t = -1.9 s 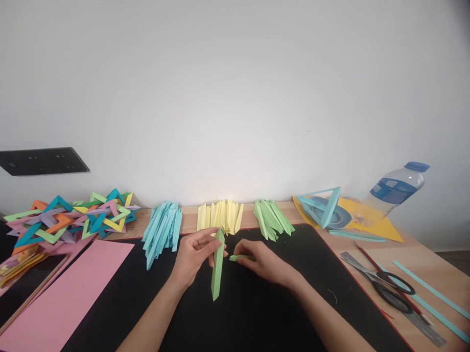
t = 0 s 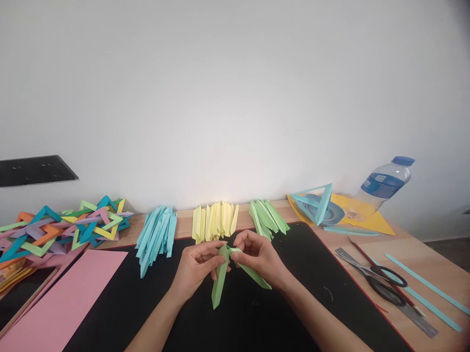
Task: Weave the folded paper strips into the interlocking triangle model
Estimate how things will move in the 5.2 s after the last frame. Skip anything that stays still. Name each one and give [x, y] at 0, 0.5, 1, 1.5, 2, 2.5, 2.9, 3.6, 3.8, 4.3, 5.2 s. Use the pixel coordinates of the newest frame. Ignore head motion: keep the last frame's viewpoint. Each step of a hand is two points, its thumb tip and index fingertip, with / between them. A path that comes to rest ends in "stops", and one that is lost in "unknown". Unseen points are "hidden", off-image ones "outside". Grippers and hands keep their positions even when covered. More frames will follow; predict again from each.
single green folded paper strip: [254, 275] [239, 252] [241, 253] [241, 253] [247, 266] [255, 283] [256, 281] [257, 279] [260, 292] [259, 289] [258, 288]
left hand: [228, 258]/[228, 244] [227, 256]/[227, 244] [228, 257]/[229, 244] [229, 259]/[230, 247] [229, 257]/[229, 246] [229, 259]/[230, 246] [228, 259]/[230, 246] [226, 260]/[231, 247] [228, 258]/[230, 249] [230, 262]/[231, 254] [230, 262]/[232, 254]
right hand: [232, 256]/[235, 248] [232, 254]/[223, 242] [233, 252]/[225, 241] [233, 253]/[230, 248] [236, 253]/[232, 254] [236, 252]/[233, 253] [233, 252]/[232, 253] [234, 254]/[243, 254] [232, 255]/[234, 249] [234, 259]/[225, 254] [236, 256]/[224, 251]

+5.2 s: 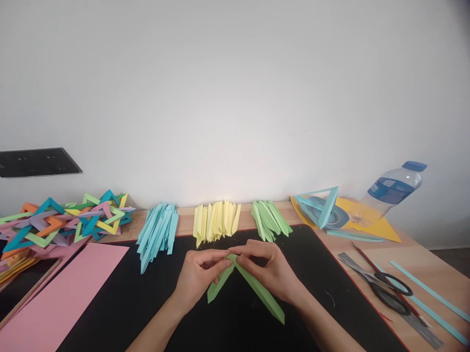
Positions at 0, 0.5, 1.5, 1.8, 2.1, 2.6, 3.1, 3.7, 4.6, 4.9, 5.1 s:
green folded paper strip assembly: [224, 275] [222, 273] [226, 254] [228, 259] [231, 260] [231, 282] [226, 274] [221, 275] [216, 285] stops
single green folded paper strip: [260, 290] [256, 289] [241, 277] [240, 276] [240, 272] hidden hidden hidden hidden hidden hidden
left hand: [232, 262]/[234, 254] [229, 257]/[231, 247] [224, 262]/[238, 253] [222, 262]/[232, 265] [224, 256]/[233, 255] [223, 258]/[233, 247] [235, 265]/[233, 244] [233, 260]/[232, 244] [228, 263]/[232, 247] stops

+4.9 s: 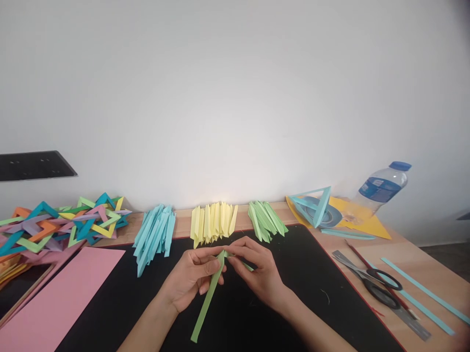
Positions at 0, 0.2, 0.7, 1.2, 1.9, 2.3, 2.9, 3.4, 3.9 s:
right hand: [232, 258]/[220, 248] [233, 257]/[221, 248] [231, 259]/[222, 251] [234, 259]/[222, 254] [232, 260]/[227, 255] [231, 261]/[226, 257] stops

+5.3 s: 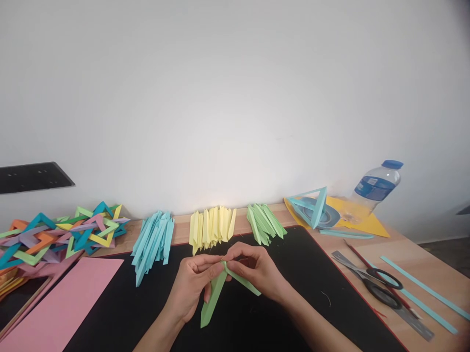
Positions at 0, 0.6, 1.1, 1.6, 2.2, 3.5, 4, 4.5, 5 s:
green folded paper strip assembly: [220, 282] [220, 283] [221, 281] [220, 279] [224, 273] [223, 275] [225, 275] [227, 277] [226, 272]
left hand: [228, 263]/[230, 259] [226, 262]/[230, 259] [226, 264]/[228, 260] [225, 262]/[226, 261] [226, 264]/[221, 262] [227, 268]/[223, 268] [227, 266]/[224, 264] [226, 266]/[224, 256] [230, 273]/[225, 252]

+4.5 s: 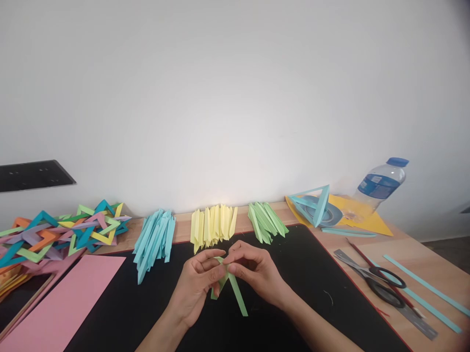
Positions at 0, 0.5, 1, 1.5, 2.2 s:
green folded paper strip assembly: [228, 275] [228, 270] [227, 268] [238, 243] [240, 228]
left hand: [227, 264]/[225, 254] [232, 272]/[226, 250] [230, 271]/[231, 265] [203, 264]/[208, 250] [201, 253]/[187, 240]
right hand: [228, 268]/[223, 266] [229, 263]/[226, 262] [231, 262]/[226, 263] [251, 232]/[248, 235] [245, 233]/[248, 230]

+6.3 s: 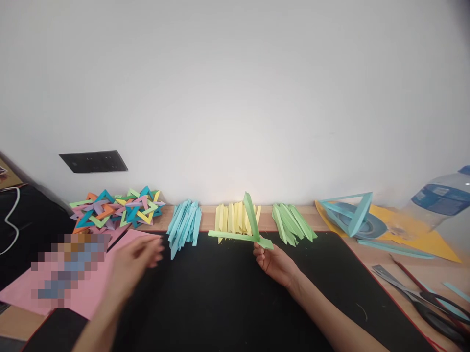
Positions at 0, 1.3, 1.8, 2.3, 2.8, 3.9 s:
left hand: [189, 238]/[183, 235] [246, 243]/[246, 244] [244, 241]/[247, 246] [235, 231]/[241, 241] [237, 233]/[244, 242] [242, 240]/[240, 238]
right hand: [258, 240]/[259, 241] [247, 253]/[244, 244] [245, 252]/[243, 260] [250, 250]/[246, 251] [248, 252]/[244, 254] [278, 233]/[274, 232]

